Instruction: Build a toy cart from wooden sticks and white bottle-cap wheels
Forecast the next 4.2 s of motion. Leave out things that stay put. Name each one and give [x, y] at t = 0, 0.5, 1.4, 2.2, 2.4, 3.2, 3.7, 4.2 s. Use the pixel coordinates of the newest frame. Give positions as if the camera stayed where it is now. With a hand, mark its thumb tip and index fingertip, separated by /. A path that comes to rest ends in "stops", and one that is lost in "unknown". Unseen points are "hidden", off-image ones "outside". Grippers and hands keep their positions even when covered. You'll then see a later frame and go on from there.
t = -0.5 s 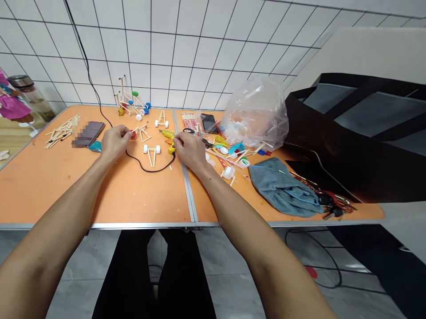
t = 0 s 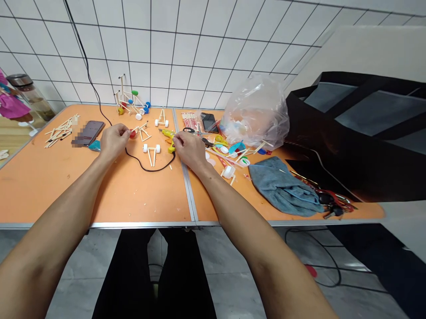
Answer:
left hand: [128, 132]/[128, 136] [135, 138]/[142, 135] [137, 136]/[143, 130] [129, 123]/[129, 124] [123, 118]/[122, 119] [119, 118]/[119, 118] [127, 134]/[124, 137] [129, 127]/[130, 117]

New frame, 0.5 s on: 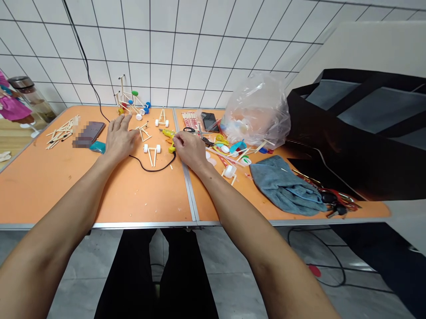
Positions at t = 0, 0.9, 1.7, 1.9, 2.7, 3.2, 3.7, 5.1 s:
left hand: [135, 139]/[142, 136] [137, 137]/[143, 130] [129, 124]/[129, 125] [122, 119]/[122, 120] [119, 119]/[119, 119] [128, 135]/[124, 138] [129, 128]/[130, 118] [138, 136]/[140, 136]

